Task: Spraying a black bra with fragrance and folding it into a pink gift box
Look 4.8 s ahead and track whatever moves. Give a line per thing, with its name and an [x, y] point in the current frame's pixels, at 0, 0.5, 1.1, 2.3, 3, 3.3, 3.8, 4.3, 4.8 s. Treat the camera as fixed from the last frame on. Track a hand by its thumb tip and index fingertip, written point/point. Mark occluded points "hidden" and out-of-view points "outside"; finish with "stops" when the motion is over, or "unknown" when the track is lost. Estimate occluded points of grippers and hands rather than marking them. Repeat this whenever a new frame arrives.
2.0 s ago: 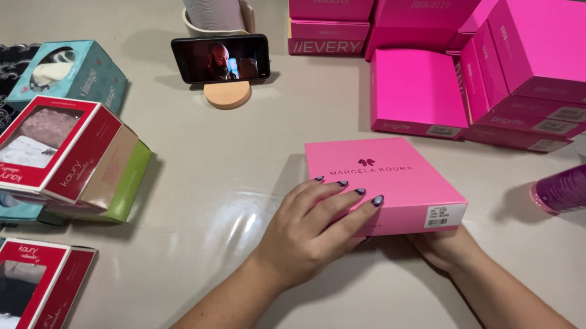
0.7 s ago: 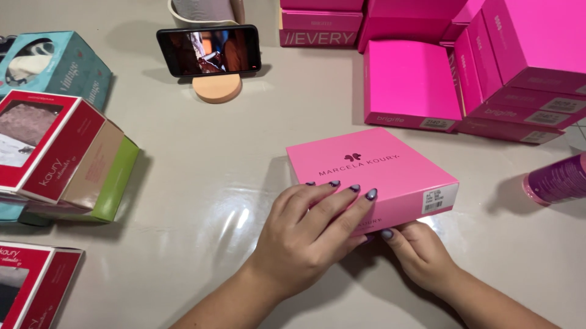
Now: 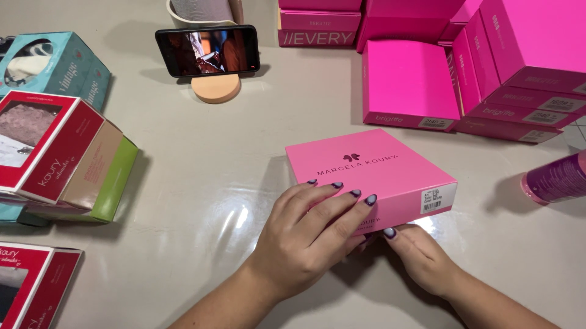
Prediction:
light pink Marcela Koury gift box: [370, 180] [369, 180] [363, 177] [352, 181] [346, 191] [315, 175] [318, 163] [346, 183] [348, 190]
left hand: [366, 226]/[366, 205] [366, 229]/[368, 210] [364, 227]/[362, 206] [355, 231]/[351, 202] [338, 220]/[325, 186] [261, 171]/[220, 132] [255, 147]/[222, 107] [290, 160]/[287, 122] [288, 150]/[287, 144]
right hand: [387, 228]/[362, 243] [383, 230]/[357, 229] [379, 232]/[356, 232] [370, 238]/[359, 213] [393, 223]/[394, 175] [386, 225]/[387, 171] [393, 252]/[383, 191] [430, 215]/[412, 198] [402, 194]/[396, 164]

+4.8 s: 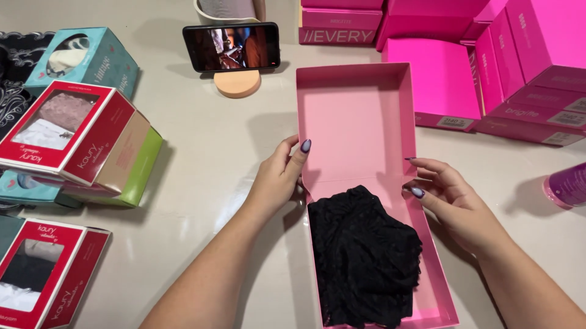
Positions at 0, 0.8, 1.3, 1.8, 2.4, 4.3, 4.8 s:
black lace bra: [363, 256] [363, 256] [362, 248] [377, 231] [406, 211] [365, 179] [362, 174]
pink spray bottle with purple label: [568, 186] [568, 186] [568, 186] [568, 186] [568, 186] [534, 250] [487, 284]
left hand: [307, 145]/[304, 140] [305, 154]/[284, 118] [333, 182]/[336, 174] [348, 197]/[339, 181] [351, 204]/[338, 216] [316, 178]/[320, 146] [311, 177]/[313, 141]
right hand: [418, 193]/[413, 163] [424, 204]/[417, 195] [391, 248]/[399, 229] [432, 221]/[429, 222] [479, 194]/[457, 174] [528, 256]/[512, 253] [509, 262]/[464, 229]

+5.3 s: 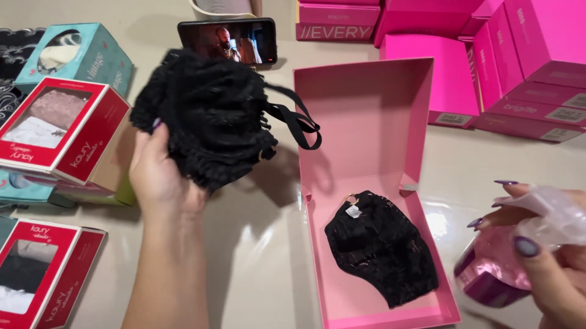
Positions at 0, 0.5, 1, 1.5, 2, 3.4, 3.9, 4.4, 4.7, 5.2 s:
black lace bra: [211, 117] [208, 131] [221, 161] [201, 162] stops
black lace panties: [382, 249] [382, 249] [382, 249] [392, 249] [380, 244] [383, 241] [377, 239] [374, 244] [378, 252] [373, 261]
pink spray bottle with purple label: [508, 251] [467, 239] [481, 238] [484, 240] [496, 296] [514, 187] stops
left hand: [166, 124]/[157, 100] [170, 129]/[167, 118] [186, 127]/[172, 118] [366, 249]/[360, 223] [330, 189]/[332, 185] [310, 209]/[321, 214] [319, 215]/[331, 217] [322, 217]/[333, 220] stops
right hand: [518, 241]/[513, 190] [454, 232]/[442, 201] [479, 224]/[470, 190] [480, 218]/[470, 198] [495, 301]/[452, 274] [496, 273]/[488, 264] [427, 273]/[411, 277] [405, 300]/[389, 289] [400, 239]/[390, 227] [366, 222]/[363, 211]

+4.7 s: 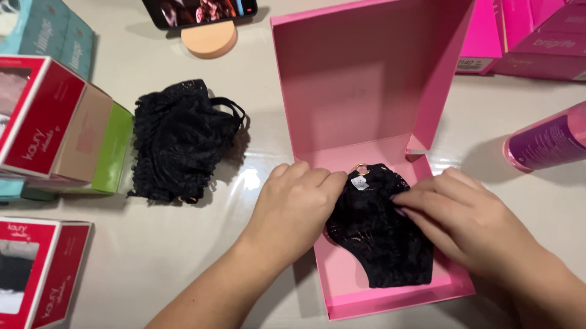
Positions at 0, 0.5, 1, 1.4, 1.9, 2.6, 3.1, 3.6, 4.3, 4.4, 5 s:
black lace panties: [383, 228] [378, 236] [385, 230] [390, 232] [397, 235] [399, 237] [398, 235] [398, 235] [399, 233] stops
left hand: [322, 194]/[331, 193] [323, 194]/[332, 192] [350, 202]/[358, 168] [323, 212]/[346, 195] [344, 216]/[369, 200] [347, 218]/[371, 202] [344, 216]/[370, 201] [347, 217]/[369, 203] [345, 205]/[360, 192] [346, 206]/[360, 193] [359, 190]/[372, 181]
right hand: [407, 213]/[396, 199] [369, 193]/[365, 181] [405, 199]/[397, 196] [416, 207]/[410, 207] [407, 210]/[399, 209] [409, 209]/[400, 199] [405, 207]/[409, 203] [408, 208]/[408, 205] [406, 195]/[411, 196] [408, 188]/[402, 189] [401, 184]/[397, 180]

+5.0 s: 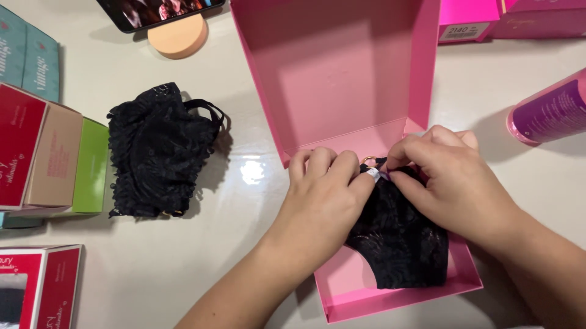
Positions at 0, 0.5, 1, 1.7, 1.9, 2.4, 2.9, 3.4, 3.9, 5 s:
black lace bra: [160, 151] [160, 151] [160, 151] [160, 151] [160, 151] [160, 151] [160, 151] [160, 151] [181, 138] [128, 84]
black lace panties: [399, 230] [395, 228] [395, 229] [394, 232] [395, 232] [395, 232] [388, 228] [386, 221] [381, 222] [385, 230]
left hand: [348, 188]/[362, 176] [351, 192]/[366, 176] [354, 194]/[362, 187] [364, 195]/[367, 189] [366, 200]/[370, 193] [354, 207]/[370, 189] [313, 178]/[321, 184] [248, 138]/[254, 136] [134, 120]/[134, 108] [69, 121]/[5, 92]
right hand: [395, 175]/[390, 171] [398, 173]/[395, 168] [397, 173]/[395, 168] [391, 194]/[377, 183] [399, 192]/[378, 175] [401, 188]/[379, 175] [395, 226]/[382, 198] [403, 244]/[378, 184] [395, 247]/[372, 186] [396, 195]/[384, 172]

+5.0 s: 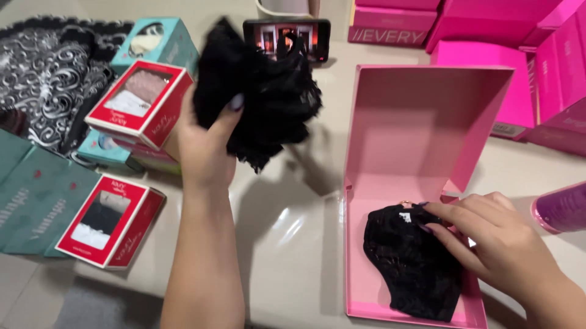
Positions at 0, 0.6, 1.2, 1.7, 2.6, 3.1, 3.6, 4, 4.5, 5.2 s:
black lace bra: [258, 96] [397, 202] [405, 199] [423, 215] [419, 236] [411, 236] [416, 253] [410, 221] [422, 264] [424, 253]
black lace panties: [414, 260] [423, 302] stops
left hand: [237, 106]/[207, 80] [357, 173]/[350, 137] [381, 197]/[353, 130] [396, 229]/[389, 166] [395, 231]/[394, 155] [393, 227]/[396, 157] [405, 219]/[400, 178] [370, 183]/[362, 143] [381, 238]/[379, 212] [381, 247]/[380, 228]
right hand: [434, 228]/[428, 207] [455, 298]/[439, 199] [452, 244]/[449, 211] [484, 227]/[475, 186] [523, 184]/[495, 185] [428, 249]/[414, 207] [445, 261]/[421, 214] [520, 192]/[458, 172] [456, 223]/[448, 192] [465, 229]/[445, 202]

